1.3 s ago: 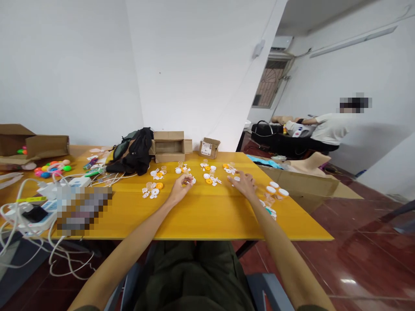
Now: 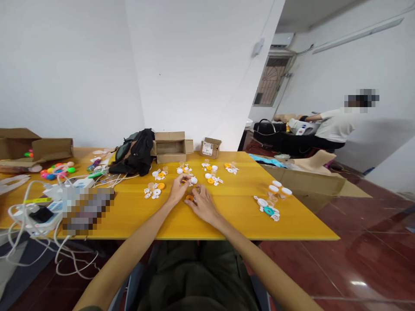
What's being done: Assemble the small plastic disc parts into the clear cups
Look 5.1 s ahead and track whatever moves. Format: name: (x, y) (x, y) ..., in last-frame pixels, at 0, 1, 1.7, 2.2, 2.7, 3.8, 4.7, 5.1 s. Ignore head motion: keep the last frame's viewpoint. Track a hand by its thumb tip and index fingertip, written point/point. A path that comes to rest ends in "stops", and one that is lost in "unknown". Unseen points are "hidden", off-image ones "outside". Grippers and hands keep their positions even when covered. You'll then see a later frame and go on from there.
left hand: (190, 181)/(191, 180) (191, 195)/(193, 192) (195, 201)/(203, 201) (193, 200)/(197, 201) (191, 197)/(196, 198) (182, 196)/(191, 193) (189, 194)/(192, 193) (189, 193)/(193, 194)
right hand: (185, 201)/(188, 197) (194, 192)/(194, 189) (206, 192)/(203, 187) (205, 199)/(204, 201) (201, 197)/(199, 196) (193, 191)/(193, 190) (205, 189)/(203, 192) (200, 194)/(198, 194)

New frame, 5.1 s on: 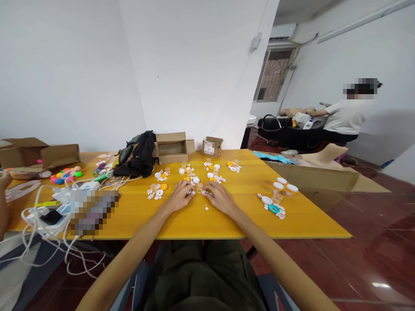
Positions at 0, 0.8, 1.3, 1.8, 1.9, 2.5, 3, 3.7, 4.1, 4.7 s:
right hand: (203, 193)/(201, 194) (200, 197)/(196, 193) (202, 191)/(198, 194) (206, 189)/(203, 192) (206, 190)/(203, 193) (210, 188)/(205, 188) (207, 195)/(203, 193) (207, 192)/(202, 191) (207, 189)/(200, 190) (207, 188)/(203, 188)

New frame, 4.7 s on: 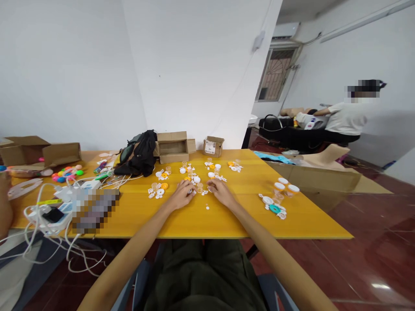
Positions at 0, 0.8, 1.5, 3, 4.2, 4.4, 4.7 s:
orange round plastic base: hidden hidden hidden (184, 195) (195, 193) stops
left hand: (193, 193)/(197, 194) (193, 192)/(196, 194) (194, 192)/(196, 194) (185, 196)/(190, 189) (195, 195)/(201, 193) stops
right hand: (207, 187)/(204, 187) (211, 188)/(209, 188) (206, 195)/(199, 196) (210, 189)/(203, 191) (205, 194)/(202, 198) stops

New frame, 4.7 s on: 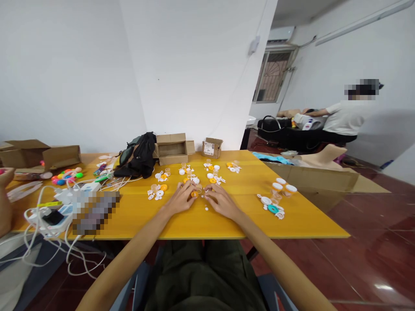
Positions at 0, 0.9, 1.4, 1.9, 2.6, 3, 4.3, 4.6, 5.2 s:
tiny white plastic gear: (206, 208) hidden hidden (203, 197) (203, 197) hidden (199, 198) stops
right hand: (205, 197)/(201, 200) (202, 206)/(203, 206) (203, 205)/(202, 207) (203, 206)/(202, 208) (203, 201)/(202, 205) (198, 195)/(198, 198) (201, 196)/(198, 201) stops

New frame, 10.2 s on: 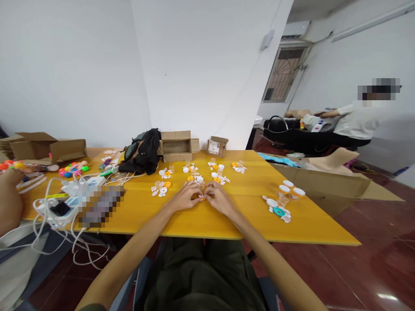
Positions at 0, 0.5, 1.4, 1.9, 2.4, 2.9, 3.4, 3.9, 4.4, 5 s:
left hand: (203, 199)/(203, 200) (203, 199)/(202, 200) (201, 198)/(202, 196) (199, 198)/(201, 195) (200, 197)/(200, 195) (199, 198)/(201, 195) (196, 198)/(200, 194) (191, 195)/(196, 189) (195, 191)/(198, 188) (193, 191)/(196, 190)
right hand: (204, 195)/(202, 198) (204, 196)/(203, 198) (208, 186)/(200, 183) (206, 186)/(200, 184) (206, 185)/(201, 185) (207, 201)/(203, 203) (212, 195)/(207, 198) (215, 191)/(210, 193) (213, 193)/(207, 194) (208, 200)/(204, 203)

